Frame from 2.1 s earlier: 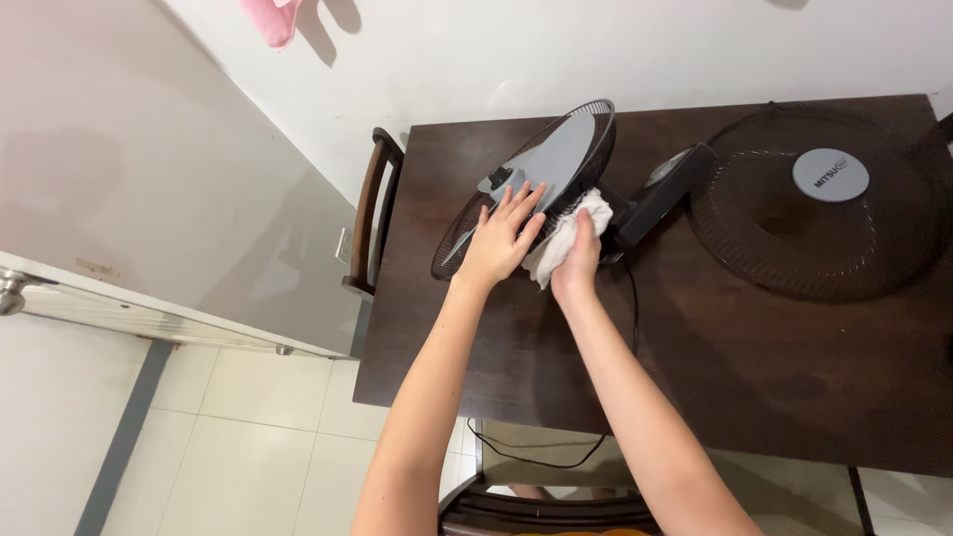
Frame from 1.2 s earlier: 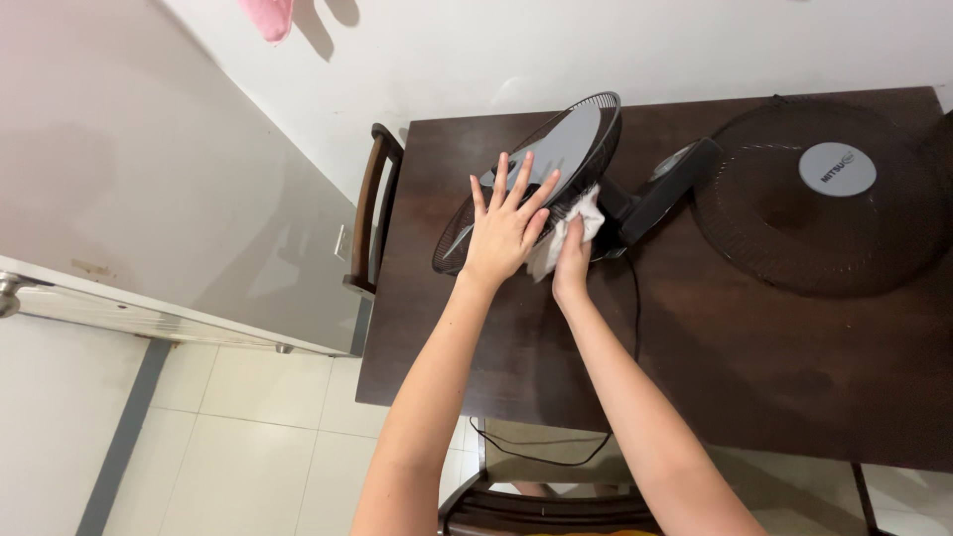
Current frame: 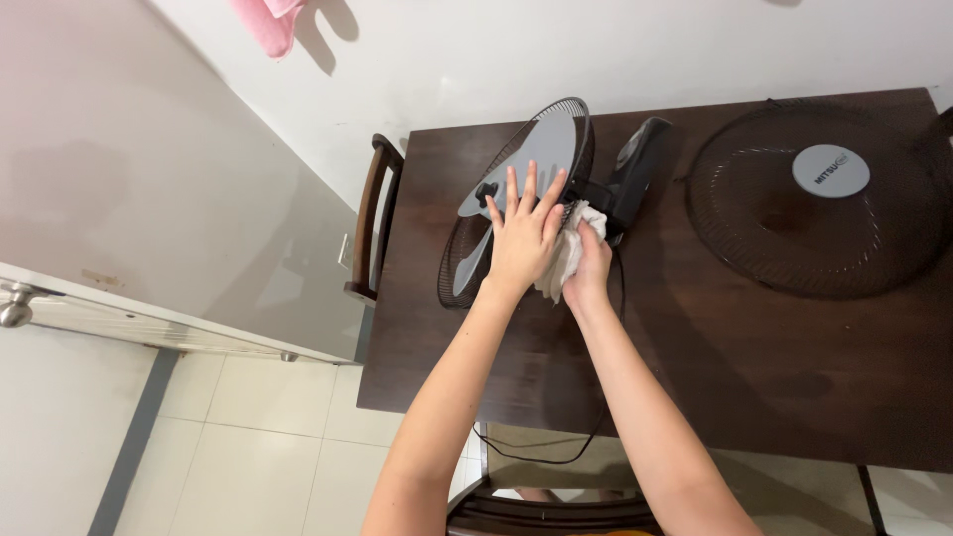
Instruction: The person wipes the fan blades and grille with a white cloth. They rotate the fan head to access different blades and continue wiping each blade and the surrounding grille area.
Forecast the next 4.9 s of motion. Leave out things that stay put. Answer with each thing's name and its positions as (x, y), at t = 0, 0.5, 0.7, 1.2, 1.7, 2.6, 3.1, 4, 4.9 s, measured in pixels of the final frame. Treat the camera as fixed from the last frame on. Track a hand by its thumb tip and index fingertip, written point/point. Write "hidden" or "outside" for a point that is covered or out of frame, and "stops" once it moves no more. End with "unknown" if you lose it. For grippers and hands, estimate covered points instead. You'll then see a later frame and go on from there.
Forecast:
black table fan with gray blades: (539, 182) (535, 181) (537, 180) (532, 178) (531, 180) (527, 194) stops
white cloth: (570, 244) (564, 213) (566, 205) (564, 212) (542, 265) (567, 256) (565, 257) (575, 239) (576, 237)
right hand: (584, 221)/(572, 211) (549, 225)/(563, 193) (556, 207)/(574, 173) (555, 211)/(569, 178) (555, 247)/(544, 233) (585, 235)/(562, 221) (584, 223)/(558, 214) (573, 223)/(579, 199) (585, 216)/(561, 203)

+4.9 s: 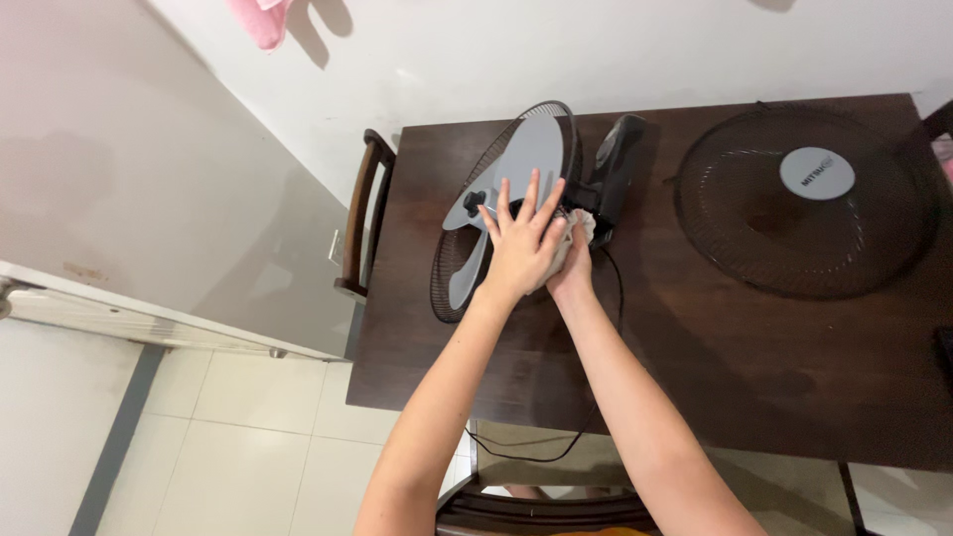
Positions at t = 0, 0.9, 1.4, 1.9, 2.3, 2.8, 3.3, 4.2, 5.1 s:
black table fan with gray blades: (523, 191) (517, 192) (516, 195) (519, 201) (517, 198) (517, 197) (515, 202) (495, 203) (492, 199)
white cloth: (572, 238) (558, 262) (562, 269) (576, 230) (572, 245) (582, 227) (606, 225) (565, 153) (564, 143)
left hand: (563, 225)/(562, 184) (559, 227)/(560, 187) (564, 232)/(560, 188) (560, 228)/(565, 192) (566, 234)/(565, 193) (568, 237)/(567, 195) (571, 240)/(560, 194) (560, 247)/(542, 204) (563, 244)/(514, 200)
right hand: (582, 218)/(558, 205) (567, 232)/(548, 221) (569, 249)/(569, 231) (572, 219)/(588, 194) (573, 233)/(548, 218) (578, 218)/(560, 204) (627, 195)/(623, 186) (560, 154)/(570, 116) (557, 151)/(563, 124)

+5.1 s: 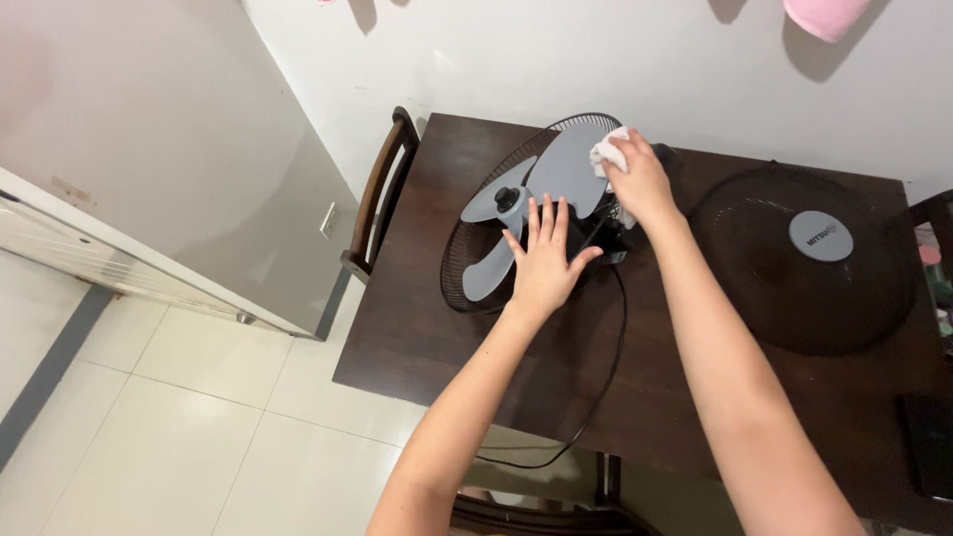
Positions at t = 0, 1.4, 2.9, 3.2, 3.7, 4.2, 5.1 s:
white cloth: (610, 156) (606, 214) (611, 157) (611, 170) (613, 205) (604, 227) (605, 200)
left hand: (601, 251)/(559, 200) (586, 266)/(554, 213) (600, 262)/(564, 212) (602, 262)/(565, 211) (595, 265)/(565, 212) (580, 256)/(566, 215) (603, 261)/(581, 211)
right hand: (603, 162)/(612, 139) (587, 235)/(602, 200) (605, 167)/(613, 139) (601, 185)/(610, 153) (588, 225)/(601, 191) (579, 254)/(592, 220) (597, 210)/(612, 176)

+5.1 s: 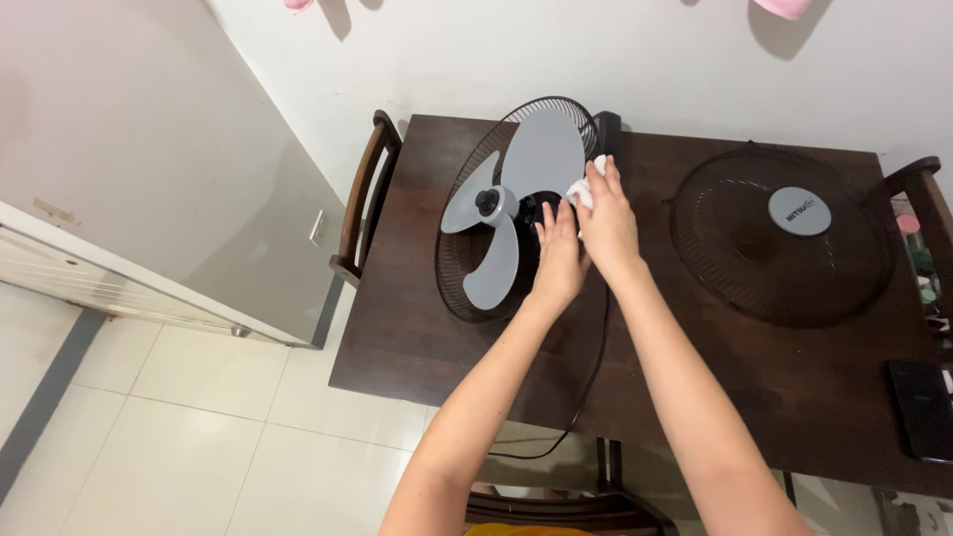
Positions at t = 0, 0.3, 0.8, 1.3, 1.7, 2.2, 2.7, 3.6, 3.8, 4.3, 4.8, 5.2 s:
black table fan with gray blades: (527, 199) (526, 206) (529, 203) (525, 218) (525, 217) (531, 218) (534, 221) (527, 214) stops
white cloth: (585, 188) (591, 173) (595, 195) (593, 182) (593, 184) (595, 210) (624, 252) (587, 188) (589, 182) (603, 192) (575, 169) (581, 163)
left hand: (587, 248)/(563, 200) (588, 256)/(569, 206) (595, 250)/(582, 206) (606, 257)/(582, 207) (599, 263)/(586, 219) (595, 269)/(574, 222) (604, 275)/(564, 234) (599, 267)/(591, 228) (599, 264)/(568, 214) (601, 266)/(565, 214) (594, 272)/(547, 221) (589, 270)/(552, 222)
right hand: (578, 198)/(591, 164) (584, 180)/(592, 147) (584, 216)/(595, 175) (593, 203)/(591, 168) (590, 204)/(594, 164) (592, 228)/(596, 195) (628, 249)/(645, 212) (580, 204)/(585, 157) (571, 193)/(595, 142) (587, 200)/(606, 180) (570, 204)/(577, 156) (581, 190)/(593, 139)

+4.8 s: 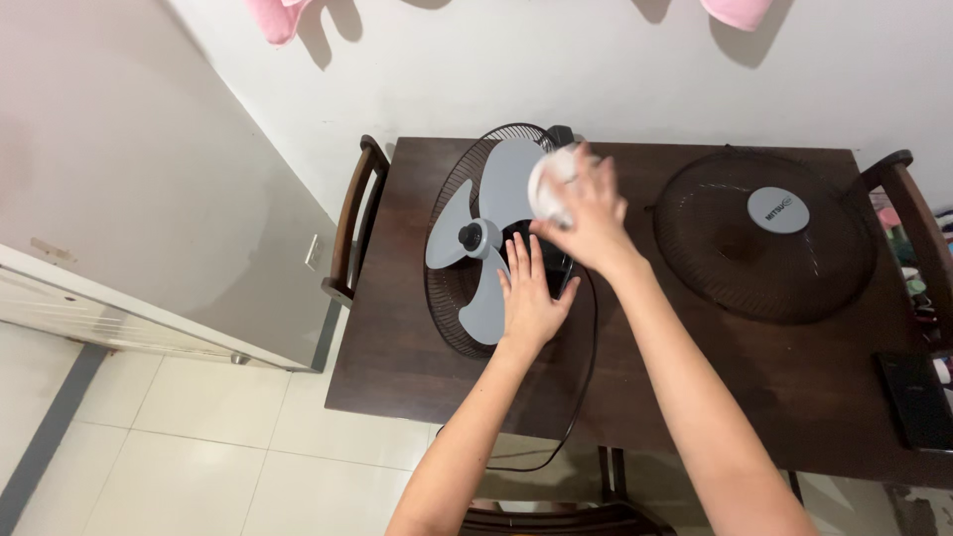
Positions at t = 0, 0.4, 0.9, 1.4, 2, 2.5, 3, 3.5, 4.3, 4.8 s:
white cloth: (551, 185) (557, 179) (564, 180) (572, 220) (581, 192) (579, 199) (583, 209) (570, 170) (577, 192) (587, 213)
left hand: (577, 283)/(528, 236) (572, 281)/(533, 237) (584, 282)/(530, 234) (580, 283)/(535, 234) (600, 289)/(546, 237) (606, 284)/(559, 229) (606, 286)/(561, 230) (599, 278)/(560, 230) (600, 278)/(557, 230) (599, 281)/(552, 229)
right hand: (548, 219)/(552, 172) (559, 204)/(567, 155) (564, 202)/(574, 159) (563, 254)/(577, 209) (581, 219)/(591, 179) (582, 217)/(589, 183) (586, 236)/(593, 199) (574, 190)/(573, 153) (576, 218)/(585, 176) (580, 243)/(594, 200)

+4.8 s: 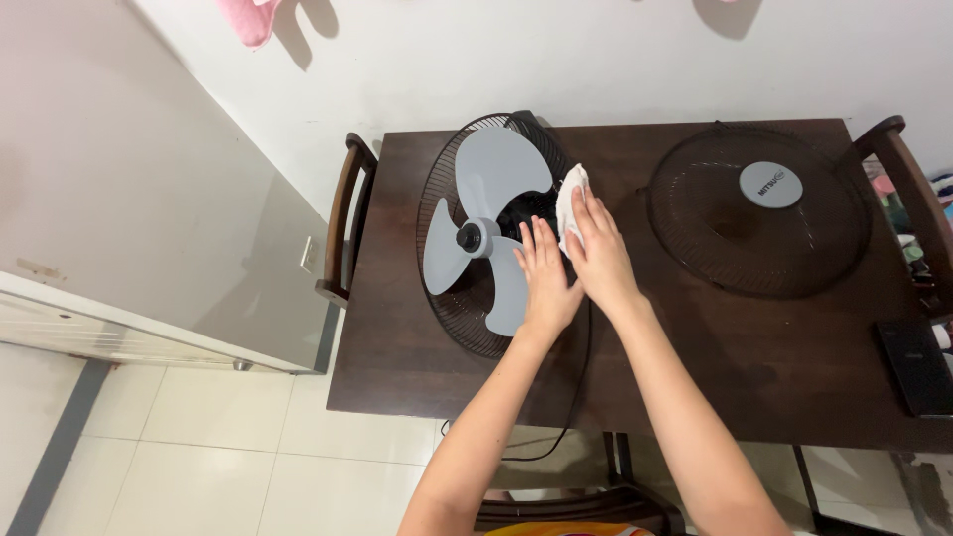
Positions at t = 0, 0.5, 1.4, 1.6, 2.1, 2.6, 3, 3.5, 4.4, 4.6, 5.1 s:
white cloth: (572, 203) (562, 166) (571, 205) (575, 220) (595, 194) (579, 158) (578, 162) (596, 207) (584, 190) (578, 171) (580, 178)
left hand: (589, 270)/(538, 220) (584, 287)/(541, 241) (583, 289)/(550, 240) (580, 287)/(551, 238) (605, 299)/(566, 243) (598, 295)/(595, 257) (600, 299)/(597, 259) (603, 304)/(598, 265) (600, 280)/(590, 246) (597, 277)/(591, 245) (599, 276)/(577, 235)
right hand: (567, 233)/(578, 189) (564, 180)/(567, 140) (563, 237)/(574, 188) (565, 254)/(576, 211) (597, 231)/(593, 190) (582, 176)/(579, 138) (579, 188)/(590, 140) (590, 237)/(607, 193) (583, 222)/(594, 177) (580, 199)/(586, 153) (579, 205)/(589, 155)

